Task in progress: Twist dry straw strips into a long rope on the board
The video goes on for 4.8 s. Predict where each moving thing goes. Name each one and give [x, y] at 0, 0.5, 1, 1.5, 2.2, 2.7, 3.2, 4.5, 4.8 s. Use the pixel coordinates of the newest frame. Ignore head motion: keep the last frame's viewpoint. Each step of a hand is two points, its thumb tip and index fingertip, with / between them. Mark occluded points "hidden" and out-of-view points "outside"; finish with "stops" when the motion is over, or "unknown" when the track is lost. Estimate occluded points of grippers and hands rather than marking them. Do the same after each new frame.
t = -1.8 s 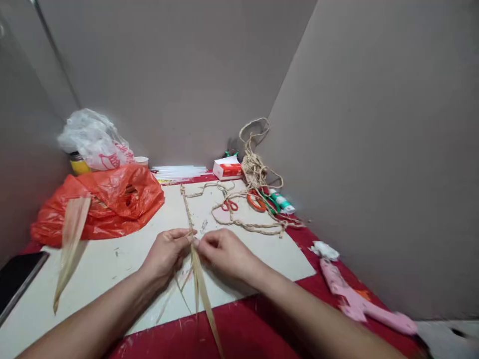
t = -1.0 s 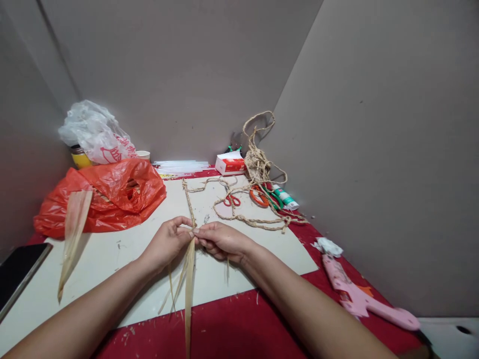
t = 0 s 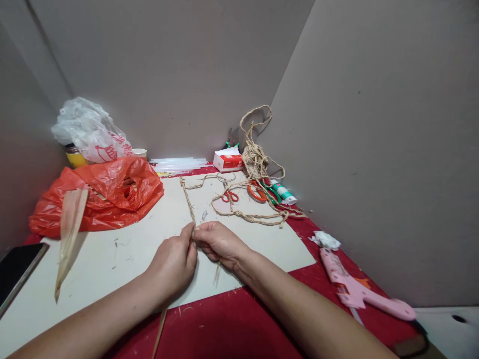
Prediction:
left hand: [195, 247]/[196, 226] [201, 234]/[201, 239] [200, 239]/[196, 245] [196, 235]/[190, 245] [196, 236]/[190, 245] [198, 235]/[193, 242] [201, 233]/[195, 242] [191, 235]/[197, 235] [193, 239]/[195, 248]
right hand: [192, 236]/[203, 241] [189, 235]/[199, 244] [191, 239]/[207, 244] [197, 239]/[207, 248] [199, 240]/[204, 250] [193, 269]/[208, 279] [192, 230]/[201, 246] [190, 240]/[194, 248] [194, 239]/[195, 247]

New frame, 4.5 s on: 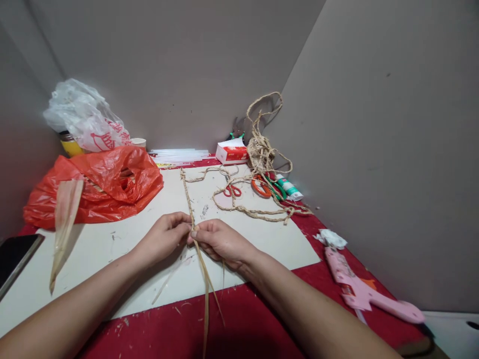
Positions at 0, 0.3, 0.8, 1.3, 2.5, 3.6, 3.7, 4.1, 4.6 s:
wide dry straw strip: [64, 224] [64, 224] [64, 224] [64, 224] [64, 224] [64, 224] [64, 224] [62, 237] [102, 212]
left hand: [190, 230]/[196, 230] [193, 234]/[195, 243] [194, 233]/[196, 241] [198, 229]/[196, 243] [199, 234]/[193, 242] [194, 240]/[192, 245] [191, 238]/[193, 243] [102, 186]/[95, 192] [96, 189]/[84, 191]
right hand: [189, 235]/[193, 244] [193, 234]/[194, 243] [195, 236]/[197, 248] [196, 238]/[205, 248] [199, 253]/[200, 266] [193, 233]/[205, 245] stops

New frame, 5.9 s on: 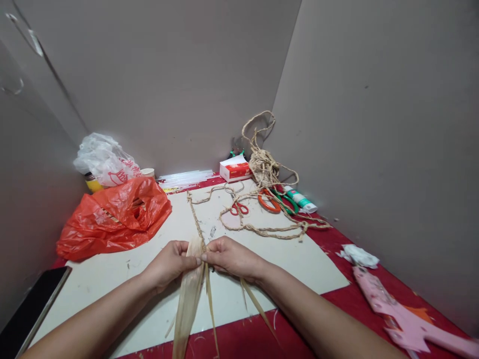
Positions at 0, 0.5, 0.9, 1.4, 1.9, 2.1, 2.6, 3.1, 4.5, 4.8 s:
wide dry straw strip: [190, 294] [187, 272] [144, 268] [95, 264] stops
left hand: [207, 264]/[211, 258] [191, 238]/[190, 246] unknown
right hand: [202, 258]/[215, 265] [207, 262]/[216, 265] [203, 262]/[214, 267] [198, 258]/[212, 265] [199, 255]/[200, 266] [199, 256]/[201, 268] [196, 262]/[201, 274] [197, 262]/[209, 271] [197, 255]/[207, 265] [197, 258]/[204, 267]

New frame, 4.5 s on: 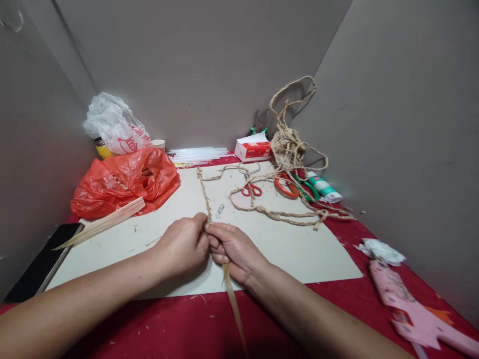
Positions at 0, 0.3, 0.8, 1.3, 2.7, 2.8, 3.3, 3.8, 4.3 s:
left hand: [205, 235]/[209, 234] [199, 243]/[207, 231] [211, 230]/[212, 237] [206, 231]/[207, 240] [210, 230]/[208, 246] [210, 231]/[206, 244] [212, 225]/[209, 236] [215, 231]/[214, 244] [208, 242]/[212, 251]
right hand: [203, 225]/[212, 236] [203, 229]/[208, 237] [207, 231]/[210, 238] [207, 233]/[212, 240] [208, 240]/[210, 254] [210, 242]/[213, 258] [215, 221]/[224, 233] [207, 227]/[217, 245] [213, 237]/[212, 248]

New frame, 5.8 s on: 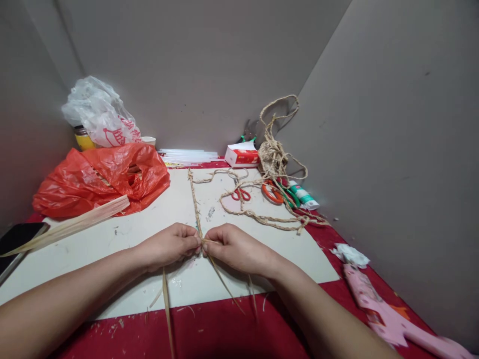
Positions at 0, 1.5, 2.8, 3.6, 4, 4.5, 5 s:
left hand: [205, 242]/[199, 252] [211, 240]/[203, 249] [200, 234]/[196, 240] [207, 241]/[195, 253] [206, 244]/[198, 257] [210, 246]/[198, 256] [213, 243]/[202, 253]
right hand: [203, 248]/[212, 258] [199, 235]/[208, 258] [202, 241]/[203, 253] [208, 248]/[215, 262] [207, 248]/[208, 267] [203, 279]/[207, 293] [199, 235]/[208, 254]

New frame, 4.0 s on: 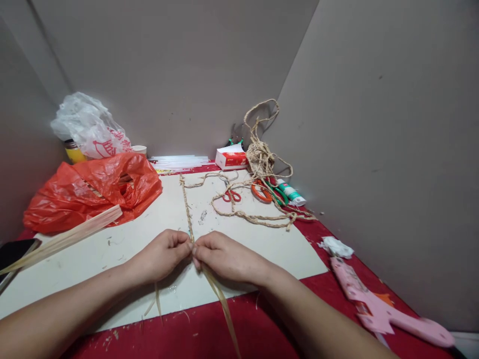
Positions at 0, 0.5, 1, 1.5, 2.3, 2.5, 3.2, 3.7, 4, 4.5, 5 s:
braided straw rope with loose strands: [192, 238] [192, 244] [192, 234] [193, 240] [193, 238] [192, 239] [193, 240] [193, 243] [191, 248] [184, 235] [190, 239]
left hand: [197, 248]/[191, 262] [201, 250]/[190, 261] [202, 247]/[193, 258] [194, 256]/[195, 269] [188, 241]/[192, 236] [192, 252]/[196, 256] [194, 249]/[191, 262] [197, 250]/[188, 264] [199, 255]/[185, 263] [195, 256]/[184, 263] [184, 255]/[185, 268]
right hand: [198, 252]/[200, 271] [195, 283]/[200, 297] [190, 240]/[199, 258] [195, 251]/[197, 264] [188, 251]/[194, 261] [187, 255]/[194, 265] [196, 254]/[208, 263] [198, 260]/[204, 275] [204, 294]/[211, 301] [179, 247]/[197, 262] [190, 248]/[205, 262]

